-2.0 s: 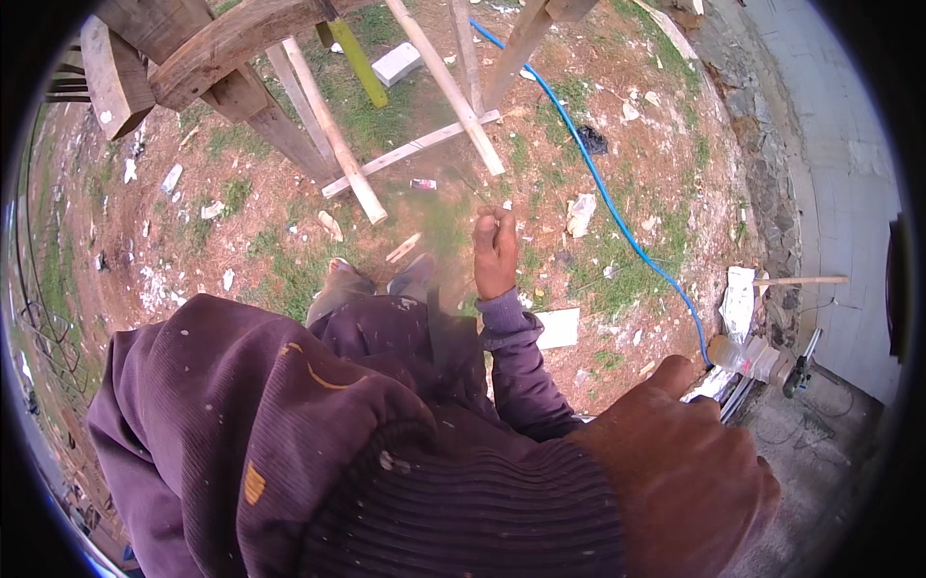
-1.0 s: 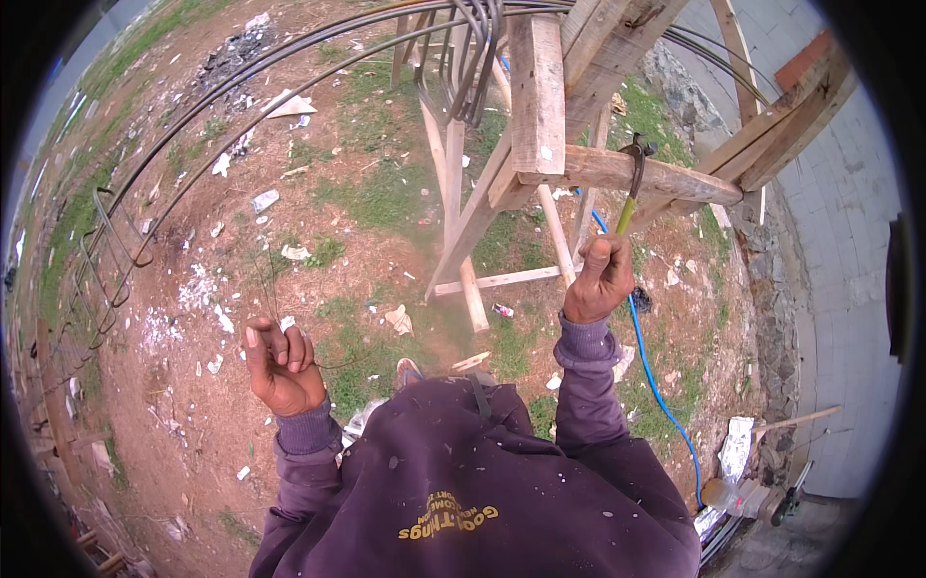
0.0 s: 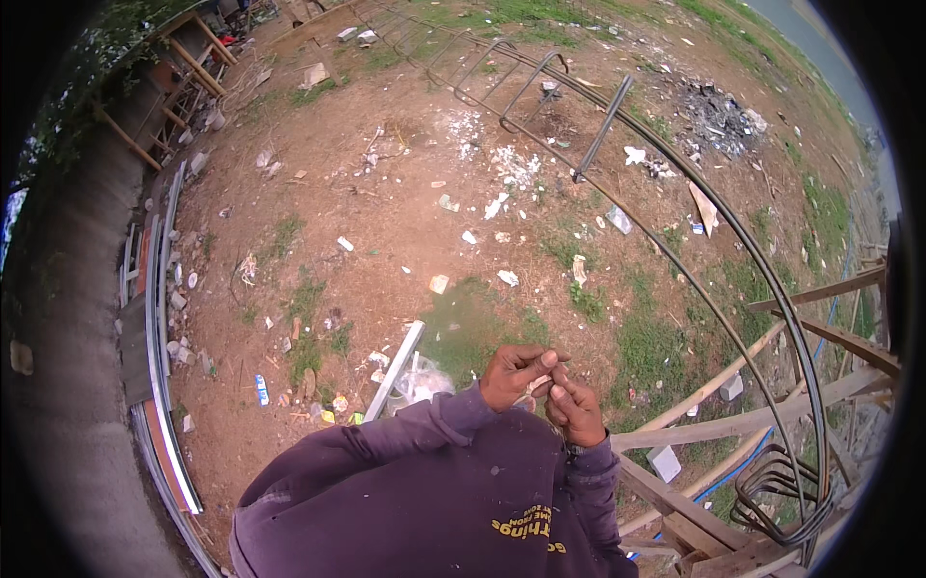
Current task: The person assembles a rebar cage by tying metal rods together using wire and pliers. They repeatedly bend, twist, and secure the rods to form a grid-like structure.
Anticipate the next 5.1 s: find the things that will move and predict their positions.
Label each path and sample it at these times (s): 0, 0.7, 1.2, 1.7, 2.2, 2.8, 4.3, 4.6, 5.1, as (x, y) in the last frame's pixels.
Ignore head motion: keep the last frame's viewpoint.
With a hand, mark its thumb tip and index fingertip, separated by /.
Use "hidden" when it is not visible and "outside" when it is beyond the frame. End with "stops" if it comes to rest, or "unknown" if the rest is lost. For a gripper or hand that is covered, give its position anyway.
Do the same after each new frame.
thin tie wire: (557, 368) (650, 383) (761, 482) hidden hidden hidden (680, 287) (687, 275) (649, 296)
rectangular rebar stirrup: hidden hidden hidden (790, 492) (781, 408) (776, 364) (709, 217) (731, 213) (724, 210)
left hand: (550, 356)/(563, 363) (608, 332)/(641, 264) (642, 284)/(665, 202) (667, 261)/(660, 171) (669, 263)/(659, 179) (678, 269)/(646, 223) (679, 272)/(690, 262) (697, 274)/(693, 265) (689, 279)/(694, 247)
right hand: (556, 388)/(538, 376) (650, 396)/(637, 388) (752, 478)/(753, 494) (778, 514)/(768, 530) (762, 396)/(785, 410) (717, 381)/(745, 416) (675, 294)/(685, 291) (685, 274)/(695, 278) (617, 318)/(611, 319)

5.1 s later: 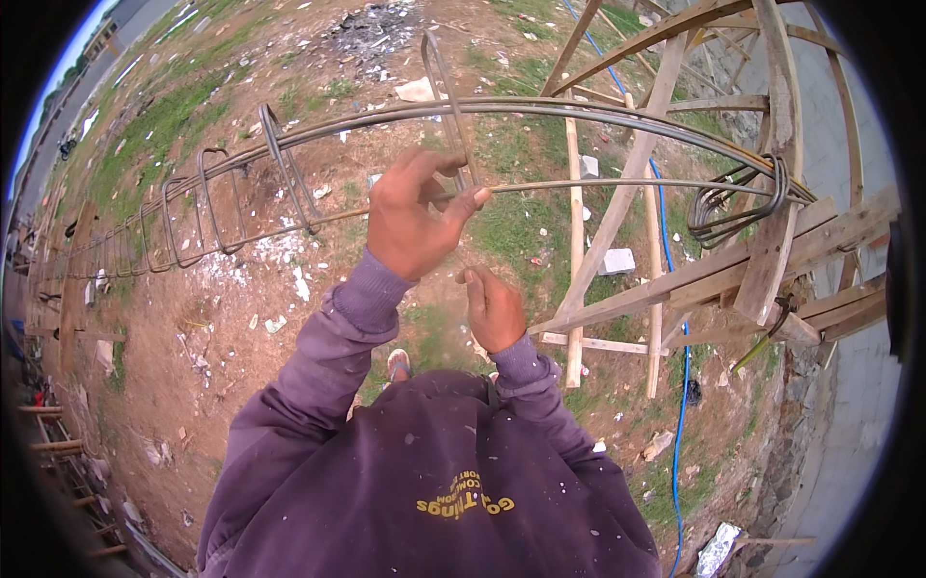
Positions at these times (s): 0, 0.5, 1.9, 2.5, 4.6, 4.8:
thin tie wire: (470, 238) (473, 210) (479, 194) (474, 192) (490, 202) (497, 208)
rectangular rebar stirrup: (449, 113) (436, 120) (427, 127) (427, 118) (486, 120) (486, 123)
left hand: (484, 197)/(458, 170) (482, 197)/(425, 162) (475, 189)/(446, 163) (475, 187)/(452, 165) (494, 216)/(467, 214) (493, 219)/(478, 206)
right hand: (470, 275)/(467, 279) (475, 224)/(464, 229) (471, 212)/(476, 216) (461, 200)/(469, 200) (501, 184)/(522, 171) (505, 196)/(540, 168)

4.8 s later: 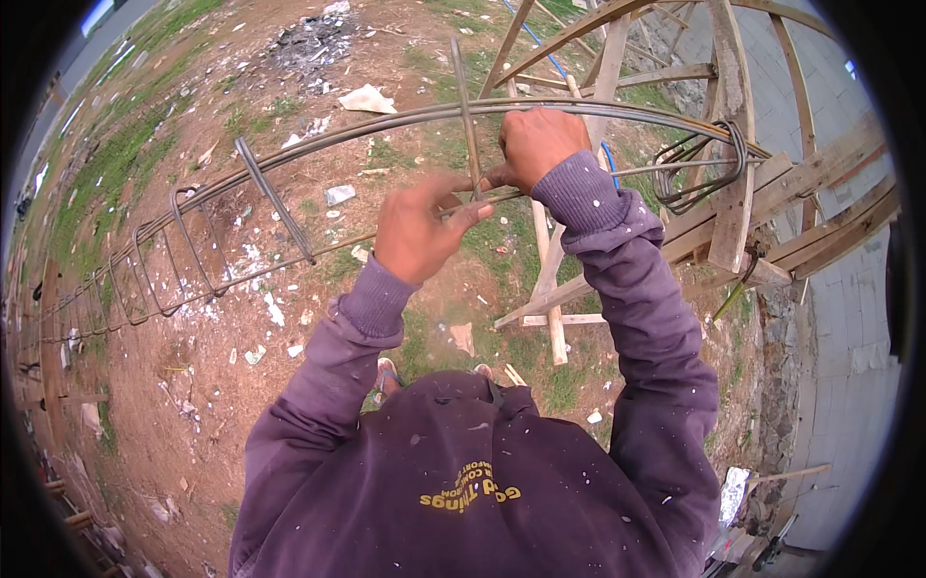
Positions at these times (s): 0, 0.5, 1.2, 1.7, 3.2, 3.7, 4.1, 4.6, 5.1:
pliers with yellow-green handles: (742, 282) (742, 282) (742, 282) (742, 282) (739, 268) (786, 273) (752, 334) (543, 258) (544, 269)
thin tie wire: (485, 195) (491, 190) (488, 219) (479, 230) (445, 208) (406, 204) (468, 205) (488, 199) hidden
rectangular rebar stirrup: (467, 116) (474, 111) (507, 122) (507, 127) (433, 114) (404, 111) (436, 112) (445, 101) (456, 99)
left hand: (485, 205)/(467, 195) (488, 202)/(473, 193) (484, 207)/(473, 197) (471, 229)/(487, 210) (441, 191)/(436, 159) (412, 176)/(396, 150) (462, 184)/(453, 183) (484, 187)/(476, 187) (495, 182)/(483, 180)
right hand: (489, 183)/(519, 154) (523, 230)/(501, 195) (494, 256)/(496, 230) (474, 263)/(481, 236) (736, 267)/(738, 286) (784, 285)/(766, 280) (758, 341)/(734, 343) (561, 305)/(557, 247) (531, 298)/(552, 257)

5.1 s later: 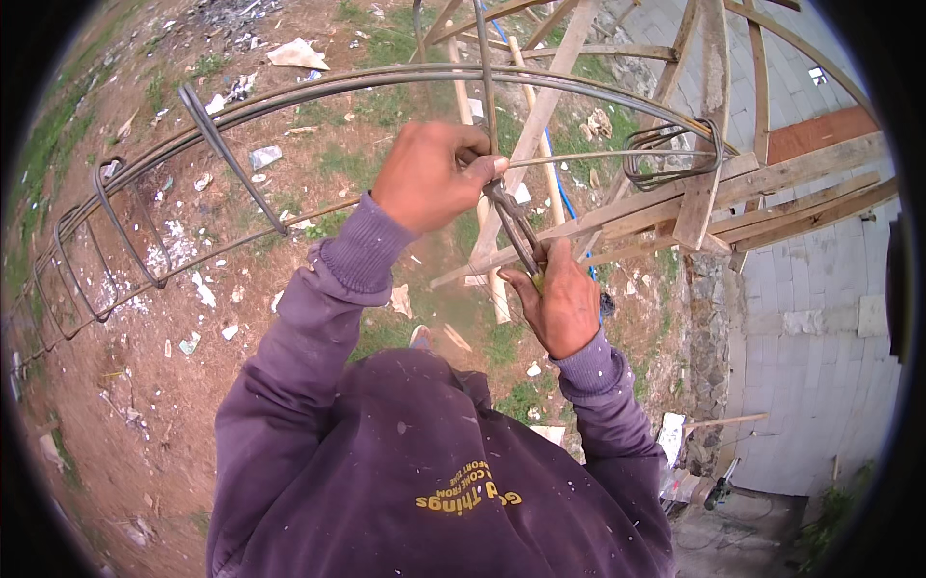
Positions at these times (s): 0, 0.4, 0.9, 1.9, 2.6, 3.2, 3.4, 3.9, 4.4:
pliers with yellow-green handles: (524, 246) (519, 274) (554, 240) (538, 239) (517, 260) (508, 264) (536, 249) (516, 261) (515, 288)
rectangular rebar stirrup: (463, 65) (458, 83) (448, 83) (446, 86) (442, 78) stops
left hand: (500, 161)/(482, 157) (498, 167)/(481, 162) (488, 173)/(472, 170) (492, 166)/(474, 165) (487, 168)/(467, 168) (487, 165)/(469, 167) (485, 168)/(464, 169) (481, 170)/(461, 169) (476, 158)/(460, 150)
right hand: (517, 278)/(539, 236) (528, 253)/(485, 258) (534, 260)/(564, 212) (541, 287)/(566, 240) (502, 308)/(512, 278) (488, 329)/(503, 304) (534, 284)/(566, 250) (502, 317)/(524, 285) (534, 321)/(505, 355)

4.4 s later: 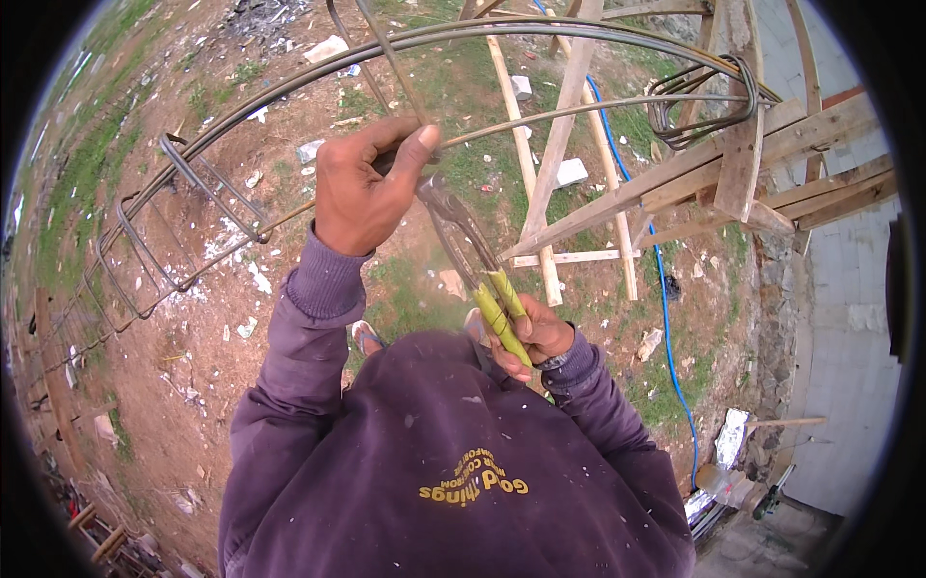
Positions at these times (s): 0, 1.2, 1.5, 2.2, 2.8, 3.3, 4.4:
pliers with yellow-green handles: (477, 270) (648, 321) (754, 292) (720, 224) (737, 227) stops
thin tie wire: hidden (632, 216) (583, 201) (534, 244) (598, 246) (571, 226) hidden
rectangular rebar stirrup: (379, 61) (372, 58) (372, 58) (372, 58) (372, 58) (372, 58) (374, 23)
long steel rod: hidden hidden hidden hidden hidden (464, 20) outside
long rebar cage rods: (405, 46) (405, 46) (405, 46) (405, 46) (405, 46) (405, 46) (453, 88)
left hand: (426, 130)/(419, 126) (608, 169)/(611, 159) (561, 200)/(569, 190) (519, 249)/(517, 238) (569, 251)/(578, 242) (379, 147)/(365, 112) (338, 5)/outside
right hand: (521, 308)/(496, 345) (630, 324)/(622, 319) (749, 325)/(724, 323) (695, 240)/(685, 242) (625, 268)/(609, 249) (599, 248)/(578, 266) (379, 154)/(387, 105)

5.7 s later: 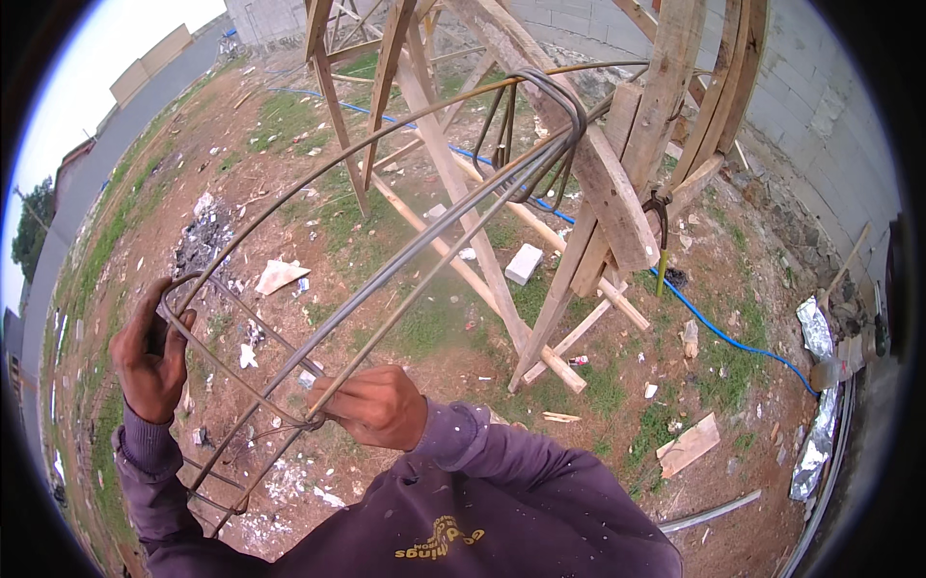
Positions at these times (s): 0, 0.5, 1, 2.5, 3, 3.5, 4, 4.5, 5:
thin tie wire: (282, 428) (315, 413) hidden (421, 122) (431, 129) (328, 151) (237, 224) (251, 210) (229, 287)
rectangular rebar stirrup: (239, 351) (286, 365) (293, 367) (222, 312) (227, 319) (253, 316) (270, 307) (266, 305) (277, 306)
bunch of rebar stirrups: (531, 137) (531, 137) (545, 155) (490, 102) (488, 100) (471, 117) stops
long steel rod: (297, 191) (331, 203) (326, 218) (258, 149) (266, 152) (261, 186) (265, 191) (276, 176) (282, 179)
long rebar cage rods: (362, 296) (381, 292) (384, 296) (365, 276) (370, 273) (343, 338) stops
left hand: (185, 309)/(169, 272) (229, 324)/(222, 302) (238, 321)/(227, 302) (163, 262)/(160, 251) (183, 267)/(180, 264) (210, 261)/(201, 264) (216, 259)/(213, 249) (218, 256)/(217, 234) (226, 258)/(225, 236)
right hand: (338, 413)/(321, 401) (365, 414)/(360, 394) (556, 192)/(585, 173) (452, 175)/(466, 175) (456, 171)/(464, 174) (369, 197)/(374, 200) (272, 244)/(265, 231) (271, 222)/(283, 216) (257, 304)/(260, 295)

